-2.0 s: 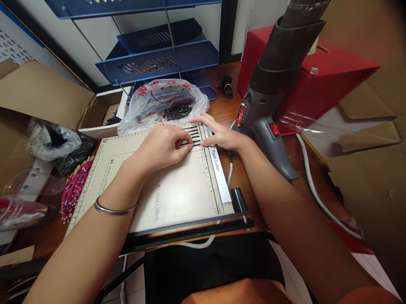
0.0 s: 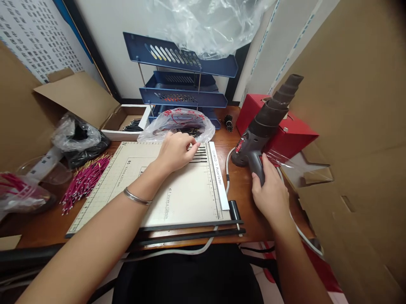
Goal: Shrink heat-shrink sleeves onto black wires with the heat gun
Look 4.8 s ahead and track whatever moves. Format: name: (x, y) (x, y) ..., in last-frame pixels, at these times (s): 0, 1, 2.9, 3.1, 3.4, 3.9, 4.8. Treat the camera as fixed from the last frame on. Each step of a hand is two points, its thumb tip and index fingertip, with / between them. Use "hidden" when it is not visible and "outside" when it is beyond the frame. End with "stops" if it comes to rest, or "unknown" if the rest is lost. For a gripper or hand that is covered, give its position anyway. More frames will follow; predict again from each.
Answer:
dark gray heat gun: (260, 133) (262, 127) (269, 73) (268, 70) (268, 71) (264, 74) (262, 70)
left hand: (198, 144)/(192, 151) (192, 142)/(187, 149) (178, 138)/(174, 146) (177, 138)/(174, 146) (175, 137)/(169, 147) (171, 134)/(160, 143) (180, 140)/(165, 150)
right hand: (255, 173)/(261, 154) (272, 132)/(249, 117) (245, 84)/(249, 74) (236, 90)/(241, 70) (243, 85)/(243, 80) (237, 93)/(238, 73) (236, 90)/(238, 81)

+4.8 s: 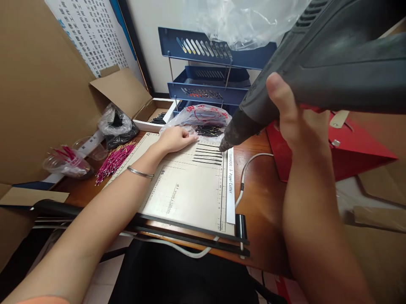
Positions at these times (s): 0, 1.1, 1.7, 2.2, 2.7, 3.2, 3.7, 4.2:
dark gray heat gun: (314, 59) (327, 40) (317, 48) (303, 54) (308, 64) (314, 60) (310, 64) (308, 61)
left hand: (198, 137)/(182, 145) (187, 136)/(175, 141) (175, 128)/(161, 135) (174, 129)/(161, 135) (175, 130)/(163, 136) (176, 132)/(165, 138) stops
right hand: (267, 86)/(274, 75) (286, 72)/(267, 76) (281, 77)/(276, 60) (261, 83)/(257, 76) (262, 85)/(268, 62) (270, 78)/(272, 66) (267, 85)/(274, 70) (260, 89)/(265, 75)

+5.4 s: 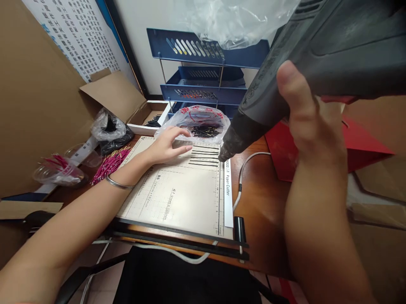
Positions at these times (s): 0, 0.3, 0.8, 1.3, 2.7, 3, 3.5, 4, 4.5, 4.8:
dark gray heat gun: (317, 51) (311, 55) (303, 59) (302, 58) (306, 62) (305, 61) (313, 60) (313, 62) (310, 63) (308, 64)
left hand: (191, 145)/(186, 140) (196, 161)/(198, 137) (196, 168)/(201, 141) (196, 165)/(200, 141) (195, 155)/(196, 139) (195, 151)/(197, 138) (194, 154)/(200, 147) (193, 150)/(199, 153) (193, 152)/(198, 151) (194, 155)/(200, 149)
right hand: (284, 70)/(273, 66) (277, 76)/(270, 58) (266, 87)/(261, 63) (265, 86)/(263, 59) (284, 70)/(291, 43) (268, 72)/(276, 53) (293, 64)/(302, 44) (283, 67)/(292, 48) (284, 69)/(289, 47) (283, 70)/(286, 45)

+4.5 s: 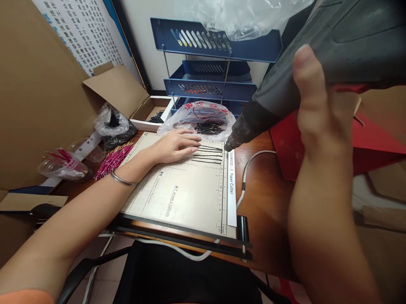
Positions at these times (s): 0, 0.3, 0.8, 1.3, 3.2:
dark gray heat gun: (330, 51) (328, 52) (326, 51) (338, 46) (343, 34)
left hand: (196, 149)/(201, 148) (197, 151)/(203, 146) (210, 170)/(211, 145) (209, 162)/(210, 142) (183, 155)/(164, 172)
right hand: (300, 57)/(306, 34) (300, 58)/(303, 31) (305, 51)/(310, 21) (306, 58)/(311, 30) (291, 67)/(301, 46)

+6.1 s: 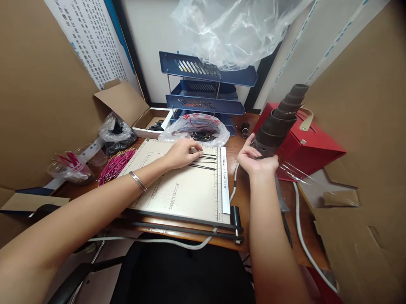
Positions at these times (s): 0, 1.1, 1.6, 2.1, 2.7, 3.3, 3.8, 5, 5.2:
left hand: (201, 153)/(201, 154) (202, 155)/(202, 157) (201, 155)/(201, 158) (201, 157)/(202, 159) (205, 171)/(204, 162) (202, 161)/(203, 163) stops

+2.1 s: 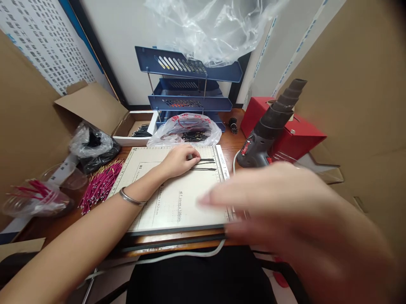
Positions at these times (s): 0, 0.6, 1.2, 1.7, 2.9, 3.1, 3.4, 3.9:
left hand: (198, 159)/(199, 161) (206, 174)/(202, 164) (200, 164)/(201, 165) (198, 160)/(201, 163) (202, 163)/(201, 163) (201, 161)/(201, 163) (201, 161)/(200, 162) (195, 165)/(198, 170)
right hand: (225, 226)/(204, 192) (215, 159)/(212, 158) (215, 162)/(213, 164) (216, 164)/(214, 165) (218, 159)/(218, 162) (218, 159)/(218, 162) (218, 157)/(219, 160) (218, 156)/(219, 160)

